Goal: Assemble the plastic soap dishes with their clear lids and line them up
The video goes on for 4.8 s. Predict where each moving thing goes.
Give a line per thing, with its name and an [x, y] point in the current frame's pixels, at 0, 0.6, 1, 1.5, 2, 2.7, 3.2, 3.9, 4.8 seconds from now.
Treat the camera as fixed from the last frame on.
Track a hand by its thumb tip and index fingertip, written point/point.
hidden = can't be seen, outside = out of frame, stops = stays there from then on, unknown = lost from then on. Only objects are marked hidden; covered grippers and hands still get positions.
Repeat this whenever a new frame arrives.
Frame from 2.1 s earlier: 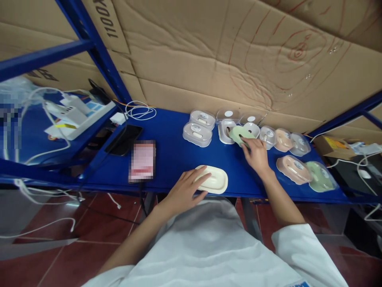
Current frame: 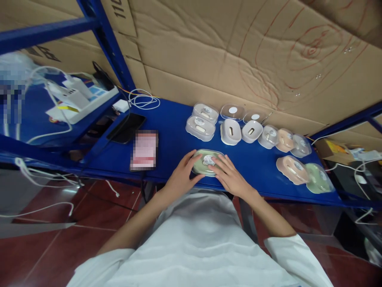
green soap dish tray: [208, 163] [189, 141] stops
clear soap dish lid: [208, 160] [189, 139] stops
lavender soap dish tray: [230, 131] [233, 133] [232, 155] [251, 151] [237, 156] [215, 169] stops
cream soap dish base: hidden hidden [217, 157] [216, 157] [212, 170] hidden hidden hidden hidden
clear soap dish lid: [233, 112] [233, 112] [233, 112] [233, 112] [233, 112] [233, 112] [233, 111] [231, 155] [214, 166]
left hand: [202, 173]/[202, 155] [198, 168]/[200, 153] [208, 182]/[218, 171] [207, 179]/[216, 167] [210, 181]/[214, 165] [207, 182]/[211, 176] [207, 182]/[212, 175] [207, 182]/[211, 175] [207, 182]/[209, 161]
right hand: [217, 175]/[206, 166] [231, 143]/[231, 136] [243, 175]/[238, 165] [228, 175]/[219, 168] [242, 171]/[239, 161] [242, 136]/[247, 128] [236, 120]/[239, 107] [237, 161]/[233, 152] [218, 185]/[216, 167]

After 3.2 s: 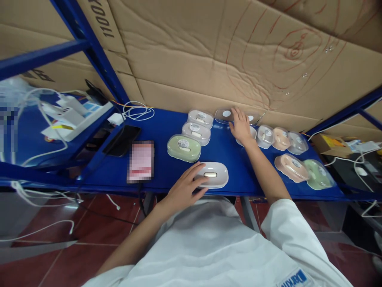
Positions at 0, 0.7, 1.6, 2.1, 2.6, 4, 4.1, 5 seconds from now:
lavender soap dish tray: [211, 175] [211, 174] [210, 175] [212, 179] [212, 179] [220, 129] stops
clear soap dish lid: [226, 115] [227, 158] [211, 171] [212, 176] [212, 176] [220, 126] stops
lavender soap dish tray: [248, 136] [248, 136] [248, 136] [248, 136] [248, 136] [212, 170] [211, 168] [227, 157]
cream soap dish base: hidden hidden hidden hidden hidden hidden [209, 180] [219, 172]
left hand: [205, 187]/[210, 180] [206, 188]/[210, 180] [206, 188]/[206, 167] [207, 192]/[206, 173] [207, 191]/[209, 172] [205, 184]/[211, 173] [203, 183]/[209, 170] [206, 185]/[212, 179]
right hand: [231, 123]/[233, 109] [234, 164]/[230, 155] [218, 190]/[213, 172] [223, 190]/[209, 183] [221, 192]/[213, 182] [218, 185]/[213, 172] [216, 183]/[211, 172] [234, 166]/[231, 162]

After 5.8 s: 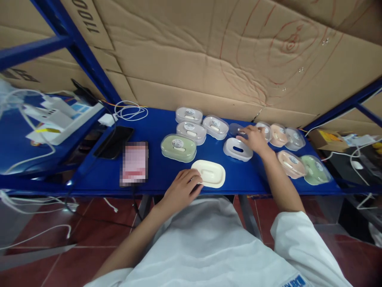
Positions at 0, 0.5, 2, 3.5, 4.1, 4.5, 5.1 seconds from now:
green soap dish tray: [178, 148] [178, 148] [178, 148] [178, 148] [179, 149] [205, 166] [200, 165]
clear soap dish lid: [178, 145] [178, 145] [178, 145] [178, 145] [179, 147] [197, 146] [167, 149]
lavender soap dish tray: [238, 149] [227, 163] [207, 174] [208, 176] [233, 152] [246, 150] [246, 150]
clear soap dish lid: [239, 130] [240, 137] [205, 172] [208, 174] [233, 150] [247, 148] [247, 148]
clear soap dish lid: [191, 130] [191, 130] [191, 130] [191, 130] [191, 130] [191, 130] [207, 126]
left hand: [201, 185]/[202, 184] [203, 186]/[207, 174] [201, 186]/[201, 164] [201, 188]/[202, 164] [182, 166]/[192, 153] [200, 152]/[198, 144] [199, 177]/[201, 172]
right hand: [238, 134]/[239, 131] [229, 177]/[224, 166] [215, 189]/[205, 183] [209, 190]/[199, 181] [230, 157]/[226, 146] [228, 124]/[225, 120] [203, 130]/[200, 122]

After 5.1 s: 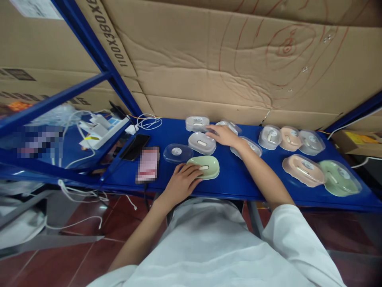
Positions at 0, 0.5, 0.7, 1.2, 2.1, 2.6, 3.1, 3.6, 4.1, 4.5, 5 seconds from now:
green soap dish tray: [204, 167] [203, 167] [203, 165] [202, 164] [202, 164] [202, 165] [202, 164] [201, 163] [203, 164] [200, 158] [201, 156]
lavender soap dish tray: [229, 128] [228, 130] [227, 131] [233, 130] [233, 130] [233, 130] [233, 130] [237, 128] [246, 131] [240, 133] [240, 133]
cream soap dish base: hidden hidden hidden [221, 136] [221, 136] [221, 136] [222, 135] [222, 135] [223, 134] [212, 136] [212, 136]
lavender soap dish tray: [249, 149] [249, 149] [249, 149] [249, 149] [249, 149] [249, 149] [249, 149] [249, 149] [249, 149] [249, 149] [233, 150]
clear soap dish lid: [251, 147] [251, 147] [251, 147] [251, 147] [251, 147] [251, 147] [251, 147] [251, 147] [251, 147] [241, 150] [232, 146]
clear soap dish lid: [198, 121] [198, 121] [198, 121] [198, 121] [195, 121] [205, 119] [196, 117] stops
lavender soap dish tray: [202, 143] [202, 143] [202, 143] [192, 144] [201, 143] stops
clear soap dish lid: [207, 131] [185, 139] stops
left hand: [202, 179]/[204, 174] [200, 177]/[203, 172] [199, 177]/[204, 172] [195, 175]/[202, 167] [195, 176]/[202, 168] [196, 176]/[202, 169] [196, 176]/[202, 169] [190, 175]/[199, 169] [202, 180]/[204, 172] [197, 175]/[201, 168] [197, 173]/[202, 162]

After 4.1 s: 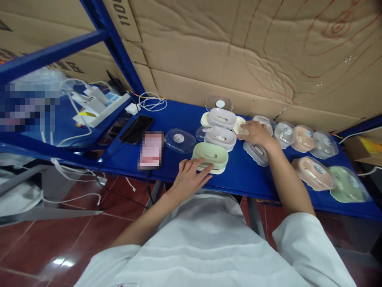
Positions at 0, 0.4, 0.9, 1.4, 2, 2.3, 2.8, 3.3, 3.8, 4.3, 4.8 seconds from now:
green soap dish tray: [211, 156] [208, 149] [211, 147] [210, 128] [182, 109] stops
lavender soap dish tray: [256, 152] [256, 152] [251, 146] [239, 145] [240, 118] stops
lavender soap dish tray: [284, 136] [284, 136] [284, 136] [284, 136] [284, 136] [284, 136] [279, 135] [281, 133] [238, 132] stops
clear soap dish lid: [285, 132] [285, 132] [285, 132] [285, 132] [282, 130] [269, 113] [240, 116] [240, 116] hidden hidden hidden
peach soap dish tray: [303, 140] [303, 140] [303, 140] [303, 140] [303, 140] [303, 140] [303, 140] [303, 140] [303, 140] [303, 140] [291, 133]
clear soap dish lid: [305, 136] [305, 136] [305, 136] [305, 136] [305, 136] [305, 136] [305, 136] [305, 136] [304, 133] [301, 124] [256, 119]
left hand: [208, 173]/[211, 165] [203, 167]/[208, 159] [204, 164]/[211, 153] [205, 137]/[208, 132] [204, 164]/[205, 145] [211, 166]/[212, 151] [210, 162]/[209, 149] stops
right hand: [237, 133]/[239, 127] [263, 150]/[267, 137] [253, 155]/[252, 146] [244, 149]/[242, 146] [277, 131]/[286, 126] [275, 121]/[275, 111] [272, 133]/[276, 135] [273, 136]/[277, 131] [289, 132]/[301, 124] [305, 130]/[308, 127] [285, 133]/[290, 131]

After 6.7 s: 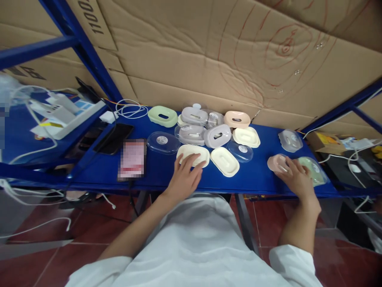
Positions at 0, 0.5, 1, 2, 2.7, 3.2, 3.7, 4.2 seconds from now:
peach soap dish tray: [278, 154] [271, 144] [271, 151] [256, 126] [262, 126] stops
clear soap dish lid: [282, 154] [275, 141] [271, 133] hidden hidden hidden hidden hidden
green soap dish tray: [314, 171] [314, 171] [314, 171] [314, 171] [314, 171] [314, 171] [290, 161] [224, 123]
clear soap dish lid: [316, 169] [316, 169] [316, 169] [316, 169] [308, 160] [226, 114] [202, 112] [202, 112]
left hand: [201, 171]/[207, 164] [207, 183]/[213, 178] [200, 182]/[205, 177] stops

